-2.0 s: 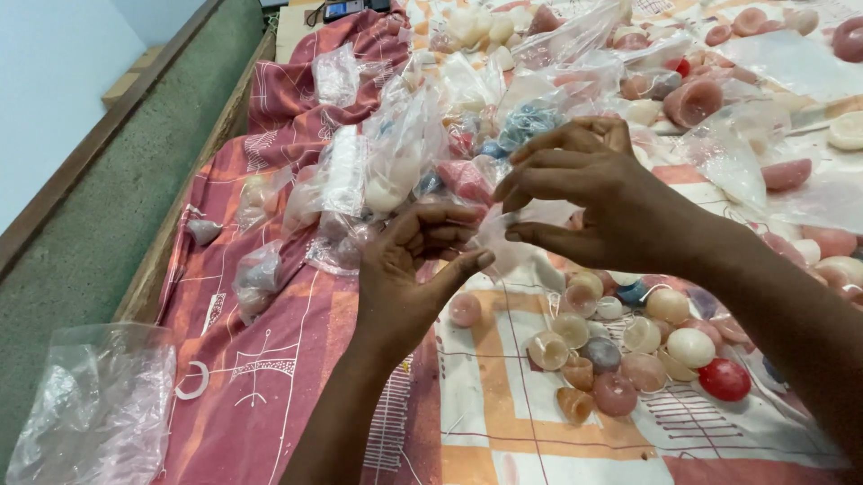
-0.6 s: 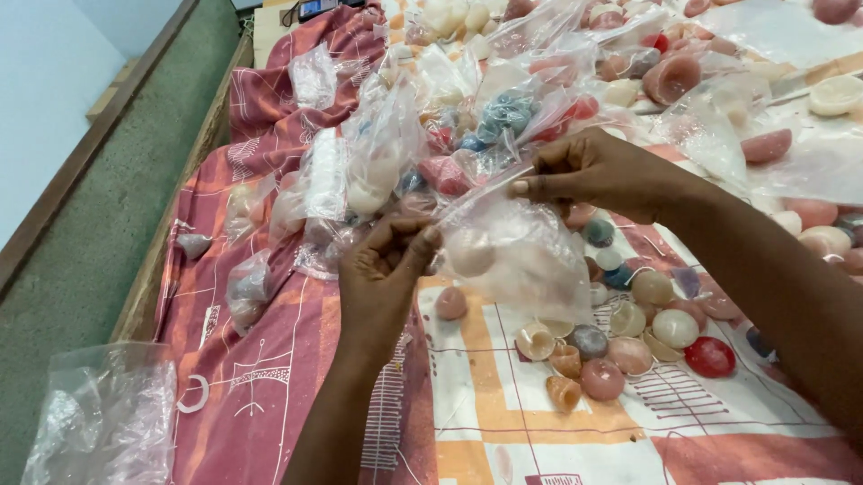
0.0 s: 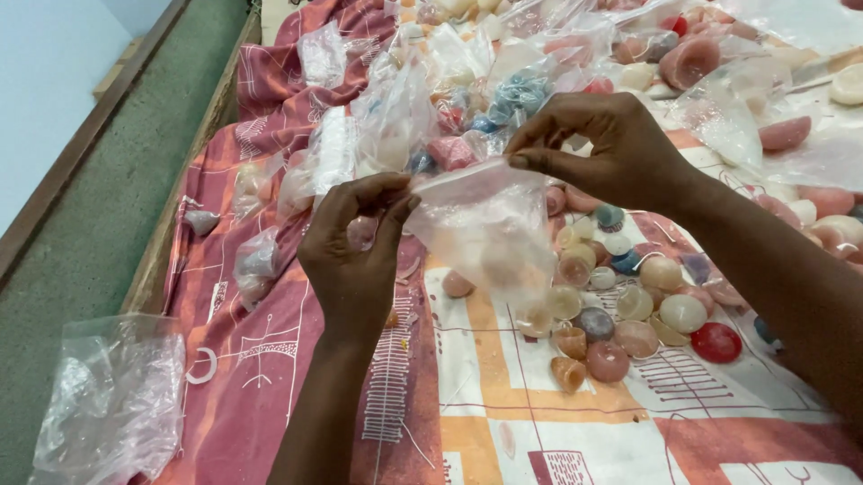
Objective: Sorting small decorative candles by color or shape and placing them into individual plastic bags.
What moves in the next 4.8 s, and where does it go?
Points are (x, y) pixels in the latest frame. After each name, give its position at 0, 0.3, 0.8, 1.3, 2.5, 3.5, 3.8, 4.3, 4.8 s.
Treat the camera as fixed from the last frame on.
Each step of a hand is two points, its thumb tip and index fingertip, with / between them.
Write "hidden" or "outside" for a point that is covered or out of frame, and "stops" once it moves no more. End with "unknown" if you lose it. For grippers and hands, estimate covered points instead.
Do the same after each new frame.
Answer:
clear zip bag of pale candles: (491, 232) (510, 261) (506, 257) (492, 255) (493, 254) (487, 250) (486, 238) (488, 232) (489, 252)
left hand: (413, 201)/(399, 179) (445, 210)/(432, 192) (449, 210)/(442, 200) (445, 206)/(437, 200) (456, 208)/(451, 200) (442, 205)/(433, 198) (425, 203)/(417, 202) (403, 201)/(397, 199) (430, 210)/(425, 205)
right hand: (522, 164)/(518, 150) (489, 213)/(486, 179) (484, 211)/(488, 193) (489, 198)/(490, 185) (481, 203)/(481, 187) (496, 193)/(500, 177) (510, 171)/(517, 162) (527, 165)/(530, 152) (502, 199)/(505, 182)

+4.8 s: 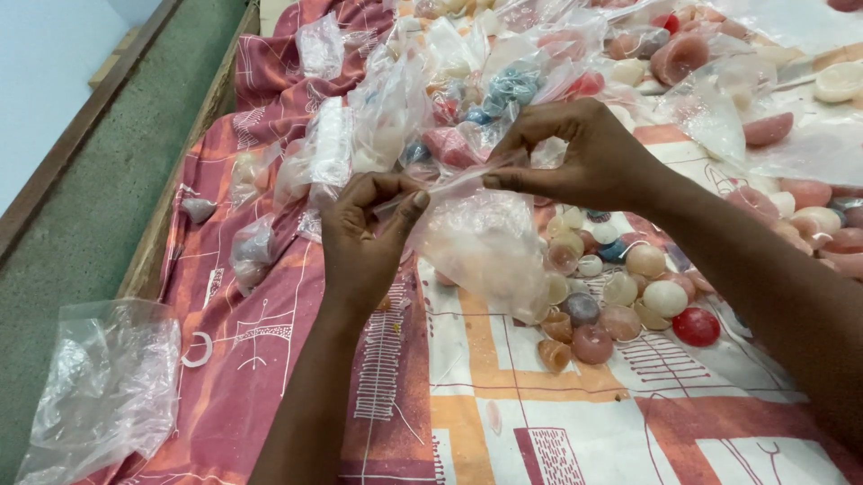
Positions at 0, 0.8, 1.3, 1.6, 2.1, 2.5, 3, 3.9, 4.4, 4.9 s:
clear zip bag of pale candles: (483, 240) (490, 254) (485, 251) (483, 246) (470, 202) (471, 208) (472, 206) (481, 221) (483, 232) (484, 236)
left hand: (424, 198)/(419, 193) (448, 206)/(439, 202) (442, 201)/(434, 196) (429, 196)/(421, 191) (408, 149)/(407, 151) (428, 163)/(425, 159) (428, 160)/(426, 165) (435, 165)/(434, 166) (453, 174)/(448, 172) (457, 177)/(451, 170)
right hand: (496, 187)/(499, 170) (471, 203)/(472, 182) (470, 199)/(472, 179) (479, 187)/(480, 172) (497, 145)/(493, 144) (491, 150)/(491, 145) (503, 142)/(495, 144) (493, 160)/(490, 158) (475, 180)/(478, 165) (471, 183)/(476, 169)

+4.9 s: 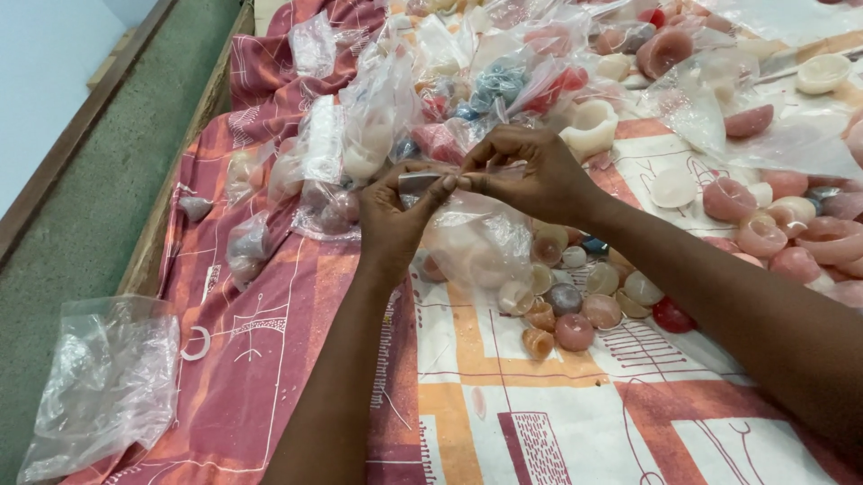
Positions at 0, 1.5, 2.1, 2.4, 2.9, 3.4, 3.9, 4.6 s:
clear zip bag of pale candles: (477, 238) (465, 216) (470, 215) (468, 212) (479, 231) stops
left hand: (450, 182)/(445, 174) (403, 168)/(406, 167) (392, 171)/(394, 170) (407, 170)/(402, 160) (450, 183)/(444, 177) stops
right hand: (464, 187)/(469, 174) (496, 155)/(496, 148) (503, 145)/(501, 142) (502, 146)/(505, 141) (484, 167)/(488, 157) (473, 180)/(477, 167) (474, 177)/(479, 164) (479, 176)/(486, 164)

